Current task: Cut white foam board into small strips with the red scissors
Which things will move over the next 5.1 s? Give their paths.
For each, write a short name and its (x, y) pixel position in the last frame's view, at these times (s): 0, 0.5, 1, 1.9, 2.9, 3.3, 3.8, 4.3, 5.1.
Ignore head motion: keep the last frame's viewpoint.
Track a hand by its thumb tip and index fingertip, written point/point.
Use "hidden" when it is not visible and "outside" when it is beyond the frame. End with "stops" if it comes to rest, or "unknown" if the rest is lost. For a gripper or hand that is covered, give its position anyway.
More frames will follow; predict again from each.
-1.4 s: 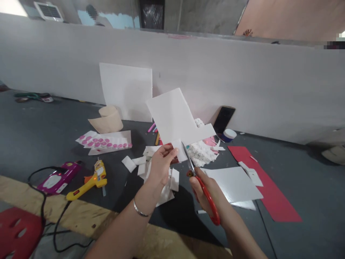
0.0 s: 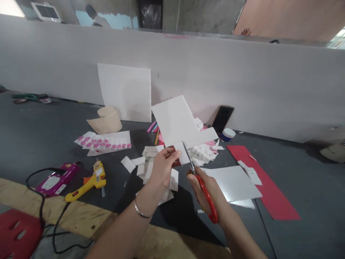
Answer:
red-handled scissors: (195, 176) (195, 175) (206, 175) (230, 174) (218, 172) (202, 195) (199, 192) (198, 191) (197, 189)
white foam board sheet: (176, 122) (175, 121) (165, 107) (162, 133) (139, 149) (143, 150) (153, 154) (149, 158) (153, 157)
small white foam rectangle: (182, 153) (181, 152) (174, 147) (198, 166) (187, 184) stops
small white foam rectangle: hidden hidden hidden hidden (181, 151) (187, 145) (197, 149) (198, 149) (199, 150)
left hand: (182, 150)/(177, 152) (182, 150)/(177, 151) (175, 146)/(171, 144) (203, 170)/(196, 165) (168, 154)/(163, 152) (173, 150)/(168, 150) (180, 157)/(179, 159) (181, 162)/(176, 161) (184, 162)/(180, 164)

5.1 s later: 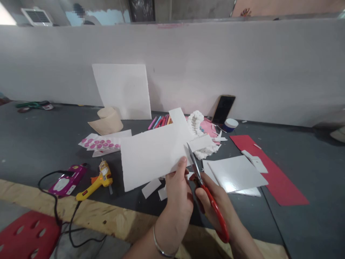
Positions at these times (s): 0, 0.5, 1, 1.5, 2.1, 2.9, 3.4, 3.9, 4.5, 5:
red-handled scissors: (200, 181) (199, 181) (212, 186) (213, 159) (218, 165) (193, 163) (199, 168) (201, 176) (202, 190) (232, 205)
white foam board sheet: (154, 153) (155, 152) (143, 149) (146, 147) (151, 143) (126, 144) (115, 145) (135, 139) (150, 145) (144, 147)
small white foam rectangle: (200, 142) (201, 143) (186, 139) (192, 156) (196, 157) (175, 156) (175, 156) (175, 156) hidden hidden
left hand: (185, 156)/(182, 158) (185, 157)/(182, 158) (173, 152)/(167, 150) (174, 160)/(169, 165) (177, 159)/(171, 159) (144, 156)/(140, 156) (136, 155)/(131, 161) (157, 159)/(153, 160) (176, 161)/(171, 163) (163, 156)/(160, 157)
right hand: (192, 186)/(192, 186) (191, 186)/(195, 191) (205, 191)/(203, 181) (195, 157)/(202, 151) (198, 161)/(209, 156) (185, 159)/(186, 158) (197, 173)/(197, 170) unknown

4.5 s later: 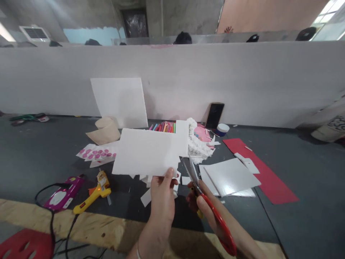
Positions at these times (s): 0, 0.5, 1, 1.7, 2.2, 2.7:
red-handled scissors: (199, 194) (227, 206) (226, 166) (217, 169) (217, 202) (208, 202)
white foam board sheet: (148, 153) (143, 155) (178, 148) (198, 142) (189, 137) (205, 145)
left hand: (173, 167)/(168, 169) (161, 163)/(158, 164) (157, 159)/(158, 160) (172, 170)/(175, 166) (172, 165)/(173, 160) (183, 172)/(183, 168)
right hand: (196, 196)/(187, 186) (224, 216)/(218, 207) (216, 165)/(210, 160) (199, 162)/(206, 162) (220, 216)/(208, 196) (204, 210)/(195, 197)

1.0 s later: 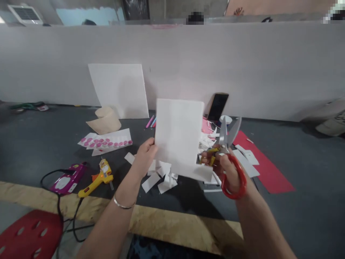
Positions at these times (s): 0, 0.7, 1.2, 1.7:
red-handled scissors: (226, 155) (217, 158) (215, 189) (206, 188)
white foam board sheet: (178, 137) (199, 131) (190, 126) (206, 134)
left hand: (157, 148)/(159, 148) (172, 158)/(175, 155) (173, 153)/(173, 149) (183, 161)/(183, 157)
right hand: (217, 154)/(211, 149) (199, 151)/(207, 151) (217, 201)/(206, 183) (202, 196)/(194, 184)

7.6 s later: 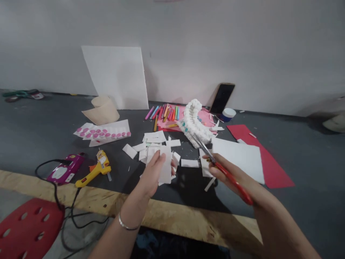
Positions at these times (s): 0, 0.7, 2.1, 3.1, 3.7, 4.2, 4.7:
red-handled scissors: (215, 162) (214, 150) (219, 150) stops
small white foam rectangle: (190, 163) (190, 163) (180, 155) (182, 157) (181, 159) (181, 158) (185, 159)
white foam strip with a thin tab: (163, 163) (148, 153) (173, 149) (176, 149) (175, 150) (175, 150) (185, 151)
left hand: (166, 152)/(170, 157) (146, 146)/(154, 142) (177, 151)/(175, 142) (179, 152)/(178, 145) (179, 152)/(178, 144) (180, 152)/(180, 147) (189, 157)/(187, 156)
right hand: (211, 165)/(206, 160) (199, 161)/(196, 156) (183, 168)/(187, 155) (189, 167)/(187, 159) (187, 167)/(187, 159) (189, 166)/(188, 160) (188, 165)/(190, 167)

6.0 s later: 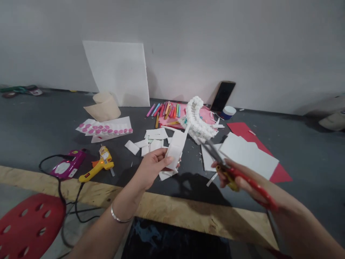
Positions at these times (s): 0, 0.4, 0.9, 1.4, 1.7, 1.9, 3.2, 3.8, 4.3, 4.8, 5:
red-handled scissors: (227, 170) (217, 179) (220, 183) (219, 183) (220, 179) (224, 163) (219, 183) (220, 163) (219, 164) (221, 166) (214, 181)
small white foam rectangle: (172, 158) (177, 163) (182, 167) (184, 167) (182, 165) (187, 160) (183, 154) (190, 157) (191, 157) (190, 156) (185, 153)
white foam strip with a thin tab: (176, 149) (182, 155) (188, 159) (189, 160) (183, 163) (189, 159) (185, 153) (190, 156) (191, 157) (190, 155) (186, 152)
left hand: (176, 156)/(177, 154) (181, 164)/(182, 161) (186, 168)/(187, 167) (187, 167)/(187, 168) (186, 165)/(186, 164) (188, 164)/(188, 160) (186, 154)/(183, 151) (194, 159)/(189, 157) (194, 159)/(191, 157) (192, 157)/(189, 155) (188, 154)/(185, 152)
right hand: (231, 176)/(215, 168) (213, 190)/(209, 182) (214, 194)/(210, 181) (212, 191)/(212, 189) (214, 188)/(212, 182) (222, 167)/(208, 163) (208, 190)/(205, 175) (204, 161)/(206, 154) (199, 166)/(204, 156) (203, 169)/(206, 158) (205, 190)/(202, 174)

